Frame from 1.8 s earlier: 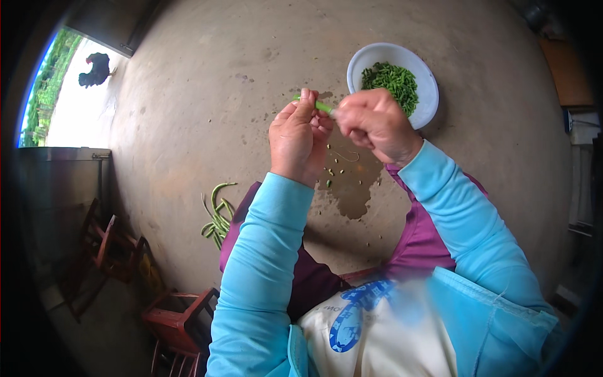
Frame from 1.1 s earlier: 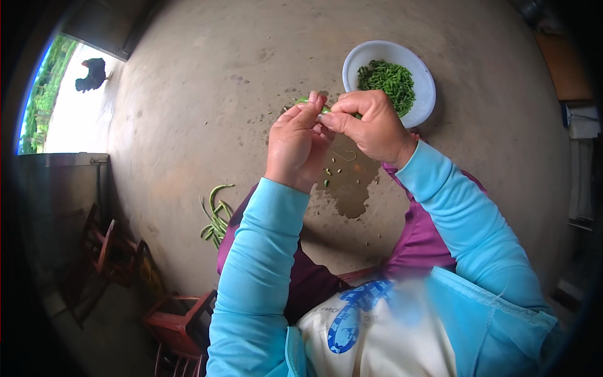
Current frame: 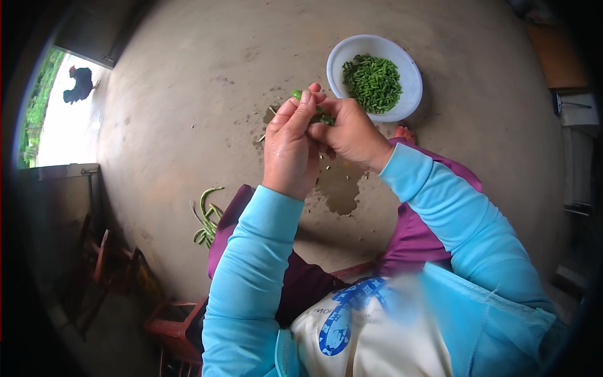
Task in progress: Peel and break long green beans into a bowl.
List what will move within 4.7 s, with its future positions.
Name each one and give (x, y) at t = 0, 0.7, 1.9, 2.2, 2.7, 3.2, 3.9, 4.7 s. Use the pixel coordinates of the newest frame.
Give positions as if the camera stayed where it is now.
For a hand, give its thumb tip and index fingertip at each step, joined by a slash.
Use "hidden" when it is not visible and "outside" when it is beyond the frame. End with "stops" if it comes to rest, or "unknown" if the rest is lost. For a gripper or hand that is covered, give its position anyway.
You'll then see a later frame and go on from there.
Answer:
long green bean: (300, 96) (292, 103) (229, 157) (236, 123) (226, 161) (212, 142) (222, 145) (213, 148)
left hand: (306, 93)/(316, 97) (281, 93)/(292, 93) (169, 156)/(169, 151) (188, 136)/(191, 134) (165, 160)/(170, 167) (160, 172)/(159, 175) (173, 170)/(187, 171) (172, 169)/(173, 172)
right hand: (313, 125)/(308, 122) (409, 37)/(403, 31) (377, 238)/(377, 238) (369, 235)/(369, 234) (376, 179)/(375, 176) (353, 180)/(351, 179) (378, 111)/(377, 108) (356, 223)/(356, 221)

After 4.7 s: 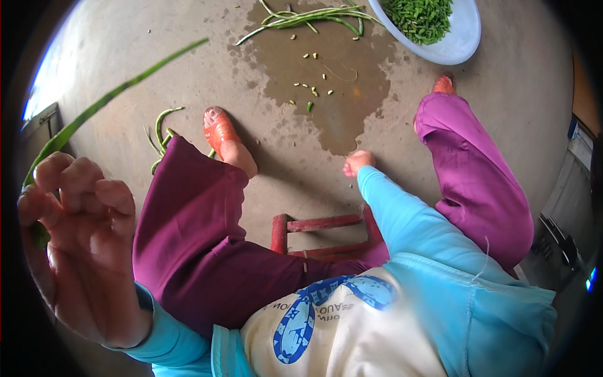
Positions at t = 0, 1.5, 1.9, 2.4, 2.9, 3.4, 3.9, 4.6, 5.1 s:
long green bean: (99, 104) (98, 137) (80, 170) (84, 186) (83, 186) (96, 145) (90, 168) (87, 151) (76, 119)
right hand: (346, 163)/(347, 160) (335, 114)/(336, 115) (331, 91)/(333, 88) (432, 3)/(432, 2) (360, 45)/(359, 42) (350, 44)/(350, 43) (321, 52)/(321, 51) (297, 38)/(299, 37) (306, 41)/(308, 41)

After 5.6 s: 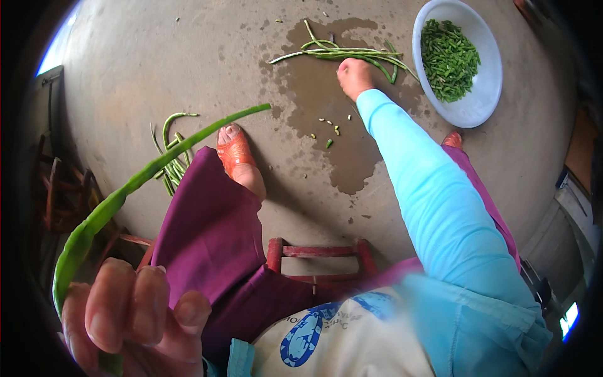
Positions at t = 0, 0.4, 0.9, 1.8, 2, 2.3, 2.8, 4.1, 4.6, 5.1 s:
long green bean: (124, 191) (118, 242) (135, 217) (124, 229) (116, 236) (127, 224) (114, 233) (131, 242) (129, 238) (128, 235)
left hand: (71, 318)/(100, 349) (93, 357)/outside (92, 341)/(125, 372) (105, 357)/(115, 373) unknown
right hand: (339, 69)/(340, 72) (455, 68)/(462, 64) (345, 115)/(348, 115) (344, 126)/(341, 122) (346, 123)/(340, 119) (326, 122)/(331, 120) (318, 117)/(321, 117) (421, 71)/(419, 66) (327, 138)/(330, 143) (314, 130)/(316, 126)

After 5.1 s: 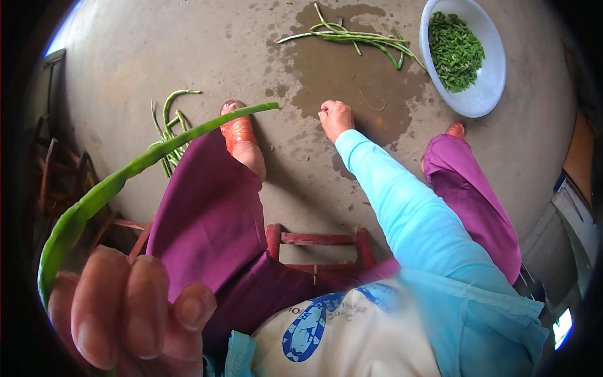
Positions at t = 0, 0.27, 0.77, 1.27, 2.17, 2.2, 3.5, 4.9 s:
long green bean: (118, 179) (111, 165) (103, 214) (89, 208) (117, 294) (125, 281) (122, 165) (69, 234)
bunch of long green beans: (351, 37) (351, 37) (351, 37) (351, 37) (351, 37) (351, 37) (345, 39) (187, 135)
right hand: (321, 112)/(323, 109) (316, 125)/(318, 122) (310, 160)/(310, 159) (281, 147)/(280, 147) (466, 61)/(467, 57) (464, 60)/(465, 56) (358, 49)/(361, 44) (304, 82)/(304, 80)

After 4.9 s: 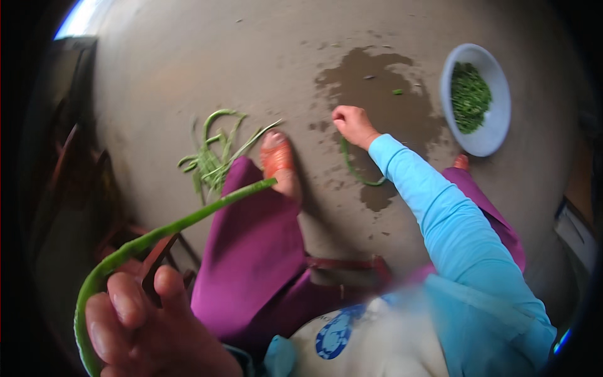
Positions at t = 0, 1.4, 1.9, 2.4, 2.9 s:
long green bean: (146, 240) (239, 131) (327, 30) outside (233, 13)
left hand: (108, 372)/(131, 366) (187, 247)/(200, 222) (248, 58)/(359, 23) (101, 33)/outside (105, 35)/(160, 4)
right hand: (337, 119)/(336, 118) (465, 68)/(468, 67) (381, 48)/(381, 45) (378, 50)/(378, 48) (347, 32)/(349, 30)

